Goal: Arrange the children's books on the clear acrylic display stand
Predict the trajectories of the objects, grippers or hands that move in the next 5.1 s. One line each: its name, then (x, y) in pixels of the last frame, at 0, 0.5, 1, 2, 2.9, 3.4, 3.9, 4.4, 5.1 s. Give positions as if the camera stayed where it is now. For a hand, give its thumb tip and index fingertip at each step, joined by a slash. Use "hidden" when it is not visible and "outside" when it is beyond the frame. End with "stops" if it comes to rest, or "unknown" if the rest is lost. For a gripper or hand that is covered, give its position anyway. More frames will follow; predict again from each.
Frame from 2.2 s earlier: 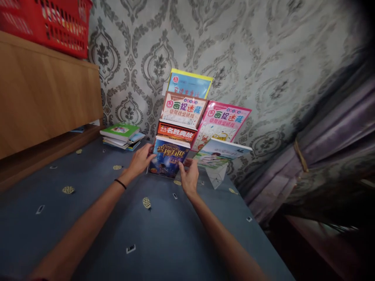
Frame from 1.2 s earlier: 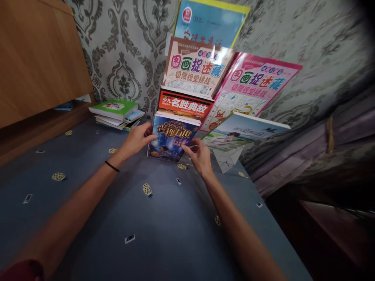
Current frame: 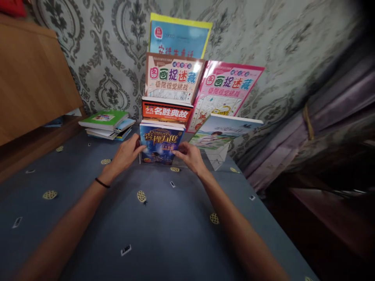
left hand: (144, 146)/(141, 145) (145, 144)/(143, 142) (142, 138)/(142, 137) (148, 92)/(151, 100) (130, 92)/(145, 98) (143, 90)/(154, 95) unknown
right hand: (171, 151)/(175, 150) (175, 152)/(173, 150) (177, 146)/(175, 139) (179, 128)/(186, 111) unknown

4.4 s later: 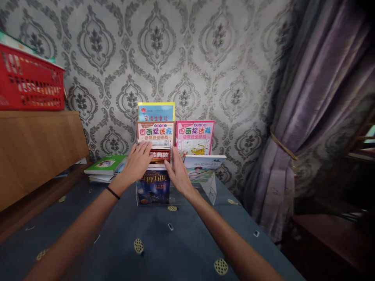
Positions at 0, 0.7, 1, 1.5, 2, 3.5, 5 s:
pale blue book with child illustration: (202, 167) (202, 167) (202, 167) (198, 169) (195, 164) (195, 165) (160, 137)
left hand: (153, 155)/(154, 144) (151, 156)/(154, 146) (151, 158)/(153, 146) (148, 158)/(149, 145) (136, 207)/(144, 196) (147, 131)/(149, 122) (137, 131)/(145, 122)
right hand: (165, 161)/(170, 144) (165, 158)/(170, 142) (170, 168)/(175, 150) (213, 161)/(212, 146) (205, 155)/(211, 145) (210, 158)/(208, 155) (169, 132)/(173, 134)

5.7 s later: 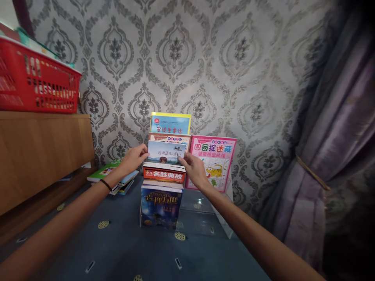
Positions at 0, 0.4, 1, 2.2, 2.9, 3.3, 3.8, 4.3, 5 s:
left hand: (148, 155)/(146, 155) (149, 156)/(145, 156) (148, 156)/(146, 157) (149, 157)/(148, 157) (148, 158)/(148, 158) (145, 159)/(145, 159) (144, 160)/(144, 159) (142, 162)/(145, 161) (142, 164)/(142, 165)
right hand: (178, 157)/(179, 161) (183, 168)/(179, 166) (183, 169)/(180, 167) (183, 172)/(177, 171) (183, 172)/(178, 172) (185, 171)/(180, 170) (214, 146)/(214, 134) (217, 148)/(216, 141) (216, 148)/(213, 137)

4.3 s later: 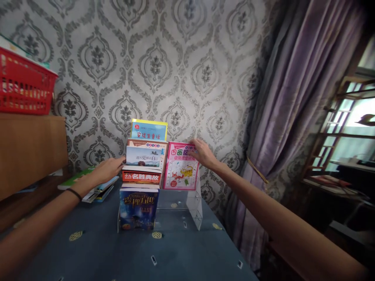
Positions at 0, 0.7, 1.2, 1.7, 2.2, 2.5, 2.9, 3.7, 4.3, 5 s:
green book: (76, 180) (76, 180) (76, 180) (76, 180) (76, 180) (76, 180) (80, 179) (84, 181) (80, 186) (82, 185)
left hand: (121, 165)/(125, 165) (121, 167)/(122, 168) (124, 163)/(123, 163) (118, 161)/(119, 162) (94, 196)/(96, 199) (82, 216)/(87, 215) (82, 192)/(87, 183) (83, 191)/(91, 184) (79, 198)/(90, 188) (70, 190)/(58, 196)
right hand: (188, 151)/(187, 146) (187, 151)/(186, 142) (186, 152)/(184, 143) (164, 165)/(159, 162) (168, 212)/(164, 207) (136, 265)/(130, 266) (119, 279)/outside (119, 278)/outside (118, 280)/outside (118, 279)/outside

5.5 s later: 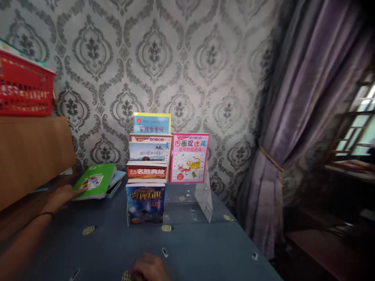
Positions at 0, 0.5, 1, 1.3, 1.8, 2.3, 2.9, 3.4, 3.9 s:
green book: (94, 182) (93, 182) (93, 182) (92, 183) (94, 181) (96, 179) (86, 235) outside outside
right hand: (128, 274)/(123, 278) (133, 269)/(127, 273) (134, 271)/(126, 278) (132, 271)/(125, 279) (133, 271)/(124, 279) (133, 272)/(125, 280) (114, 246)/(115, 243) (117, 273)/(128, 257) (121, 276)/(126, 263)

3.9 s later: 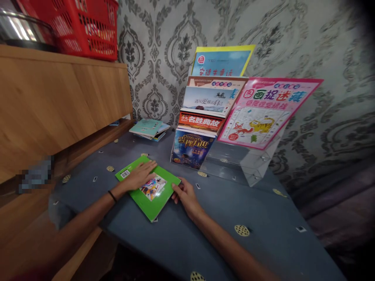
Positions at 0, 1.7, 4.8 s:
green book: (149, 186) (164, 184) (204, 173)
left hand: (156, 174)/(159, 167) (149, 178)/(145, 176) unknown
right hand: (169, 182)/(171, 179) (174, 187)/(173, 176) (310, 82)/(304, 86)

